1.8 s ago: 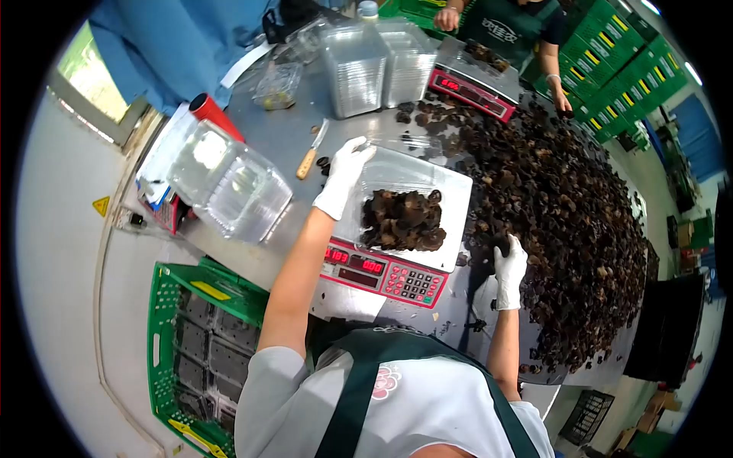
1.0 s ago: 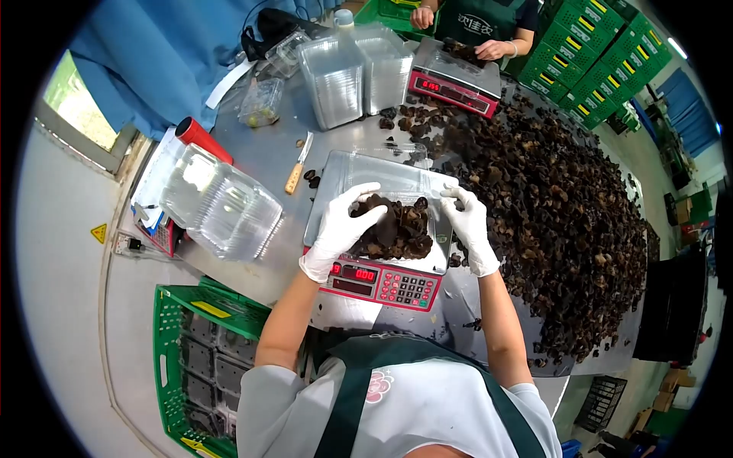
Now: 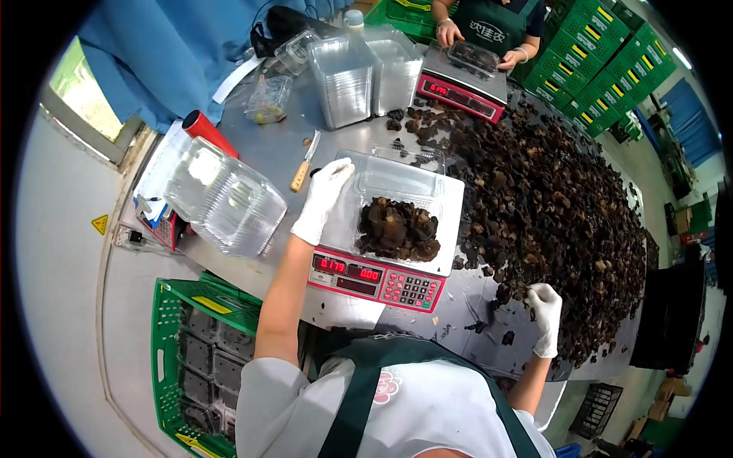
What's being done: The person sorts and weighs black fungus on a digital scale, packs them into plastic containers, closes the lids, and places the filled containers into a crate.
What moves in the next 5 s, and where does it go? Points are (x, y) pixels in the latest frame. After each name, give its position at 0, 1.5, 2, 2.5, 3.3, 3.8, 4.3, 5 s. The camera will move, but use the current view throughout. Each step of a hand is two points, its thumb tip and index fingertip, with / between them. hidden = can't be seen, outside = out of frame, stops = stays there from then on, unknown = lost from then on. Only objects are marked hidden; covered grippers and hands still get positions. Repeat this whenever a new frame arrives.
clear plastic clamshell container: (400, 214) (400, 229) (399, 233) (388, 279) (349, 318) (264, 340) (231, 408) hidden
left hand: (351, 170)/(349, 162) (356, 242)/(353, 222) (354, 250)/(354, 245) (362, 276)/(354, 244) (301, 292)/(290, 288) (249, 372)/(254, 338) (221, 408)/(225, 415) (254, 233)/(245, 212)
right hand: (530, 291)/(530, 289) (446, 260)/(446, 248) (436, 261)/(437, 258) (442, 271)/(446, 269) (407, 287)/(408, 296) (311, 366)/(304, 346) (321, 354)/(317, 346) (395, 334)/(398, 324)

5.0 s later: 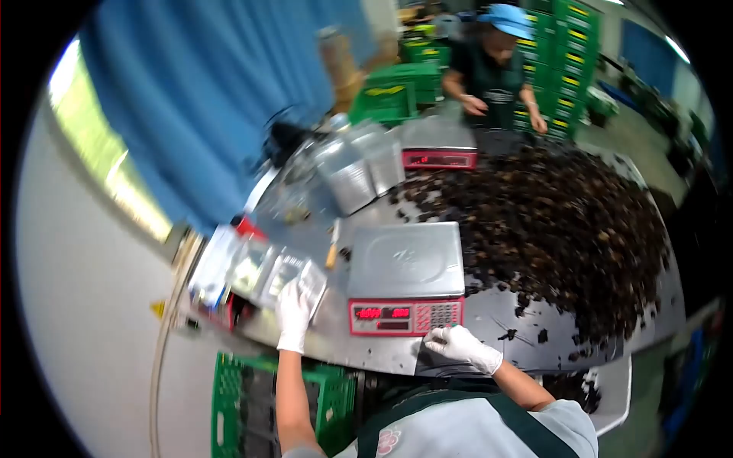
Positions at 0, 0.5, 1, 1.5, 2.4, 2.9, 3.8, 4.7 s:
clear plastic clamshell container: (275, 276) (277, 279) (309, 247) (406, 261) stops
left hand: (302, 295)/(293, 281) (300, 288)/(288, 286) (353, 278)/(351, 278) (441, 301)/(432, 279) (530, 318)/(538, 306) (515, 277)/(518, 260) (495, 300)/(499, 289) (500, 300)/(499, 290)
right hand: (427, 345)/(428, 340) (487, 345)/(486, 343) (505, 344)/(503, 340) (535, 341)/(534, 339) (535, 318)/(545, 301) (518, 285)/(522, 266) (518, 305)/(522, 291) (521, 279)/(530, 263)

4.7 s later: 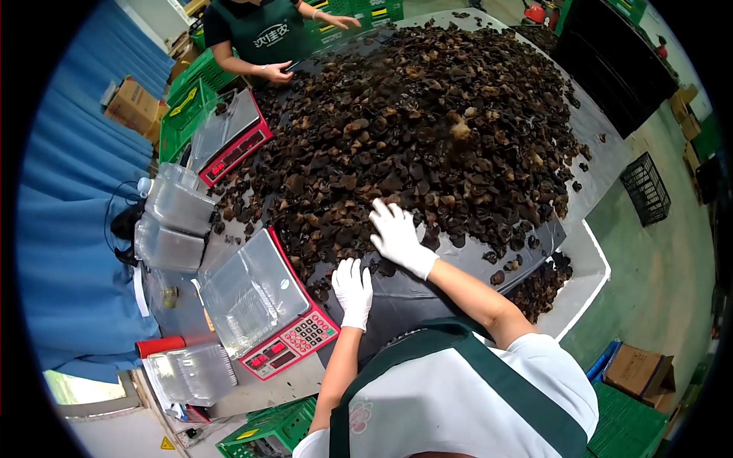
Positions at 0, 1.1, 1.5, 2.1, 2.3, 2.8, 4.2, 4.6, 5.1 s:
piece of black fungus: hidden hidden hidden hidden hidden (414, 266) (494, 278) hidden hidden
left hand: (366, 271)/(357, 261) (400, 309)/(397, 290) (399, 266)/(379, 232) (388, 277)/(376, 251) (381, 254)/(384, 231) (380, 305)/(376, 287) (369, 280)/(362, 269) (387, 284)/(374, 266) (383, 296)/(370, 283)
right hand: (374, 238)/(374, 213) (431, 285)/(428, 261) (428, 248)/(434, 219) (425, 246)/(424, 225) (422, 253)/(417, 225) (413, 276)/(417, 262) (500, 279)/(498, 277) (478, 262)/(479, 256) (384, 262)/(372, 259)

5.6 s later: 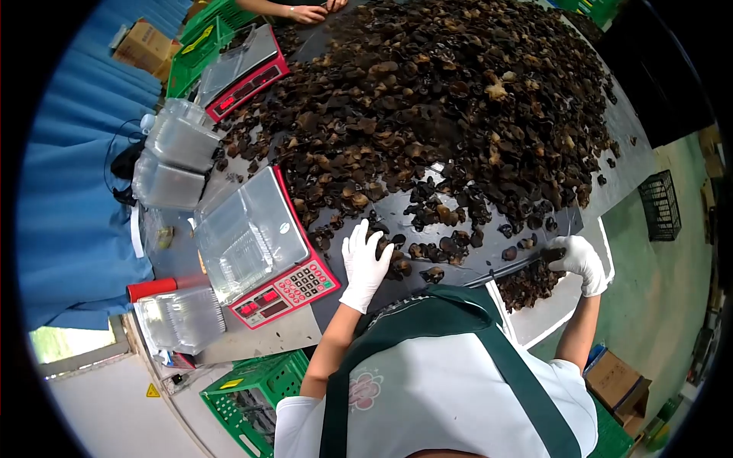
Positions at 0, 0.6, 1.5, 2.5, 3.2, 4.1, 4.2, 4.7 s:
handful of black fungus: hidden hidden (419, 260) (442, 251) (436, 242) (237, 246) stops
left hand: (390, 248)/(380, 234) (425, 223)/(430, 198) (377, 254)/(374, 241) (420, 288)/(427, 251) (427, 255)/(433, 231) (254, 253)/(232, 236) (255, 249)/(229, 231) (375, 248)/(370, 224)
right hand: (550, 265)/(548, 248) (452, 197)/(452, 173) (454, 257)/(463, 222) (456, 269)/(467, 232) (440, 253)/(441, 230) (446, 252)/(458, 224) (436, 270)/(442, 234) (451, 230)/(452, 217)

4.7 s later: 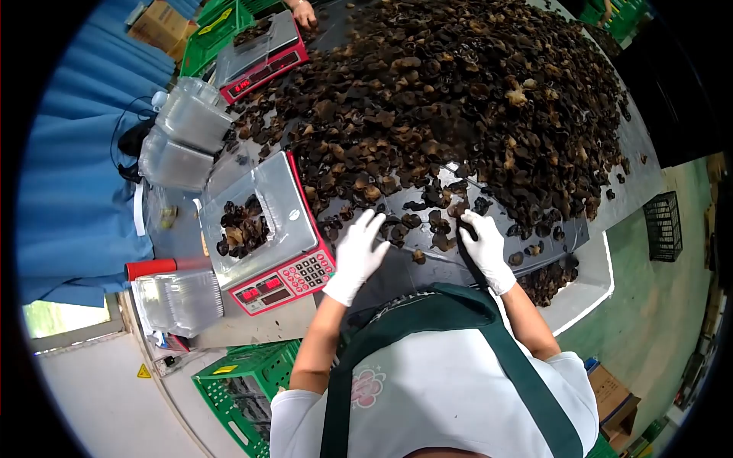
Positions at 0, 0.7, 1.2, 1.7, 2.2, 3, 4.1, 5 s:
handful of black fungus: hidden hidden (452, 220) (451, 222) (435, 227) (436, 203) (221, 228) hidden
left hand: (385, 242)/(382, 217) (377, 241)/(376, 236) (419, 220)/(423, 201) (420, 225)/(419, 216) (416, 235)/(412, 217) (388, 218)/(379, 209) (218, 217)/(216, 210) (375, 217)/(373, 196)
right hand: (461, 231)/(464, 217) (447, 252)/(442, 243) (478, 235)/(488, 203) (475, 219)/(477, 213) (435, 245)/(448, 204) (431, 206)/(432, 191) (433, 221)/(432, 198) (398, 207)/(395, 192)

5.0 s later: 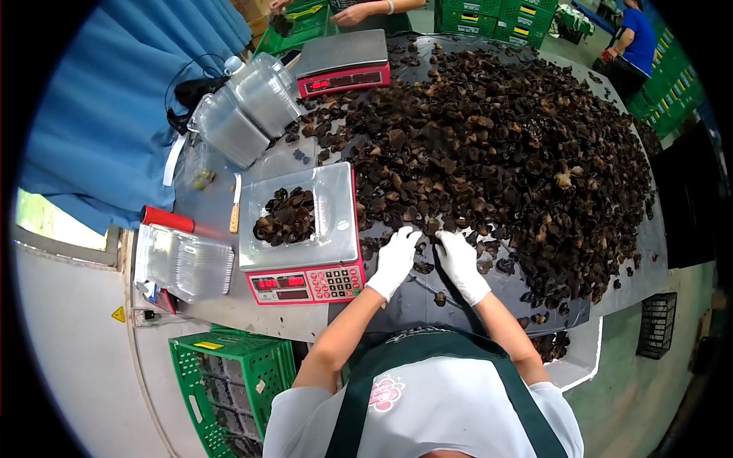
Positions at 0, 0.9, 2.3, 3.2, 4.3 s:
handful of black fungus: (427, 238) (405, 274) (270, 215) hidden hidden
left hand: (413, 251)/(419, 232) (393, 256)/(407, 251) (273, 213)/(255, 200) (258, 245)/(238, 214) (257, 245)/(239, 225)
right hand: (437, 249)/(439, 234) (411, 216)/(411, 198) (396, 267)/(395, 260) (384, 214)/(386, 208) (301, 230)/(293, 217)

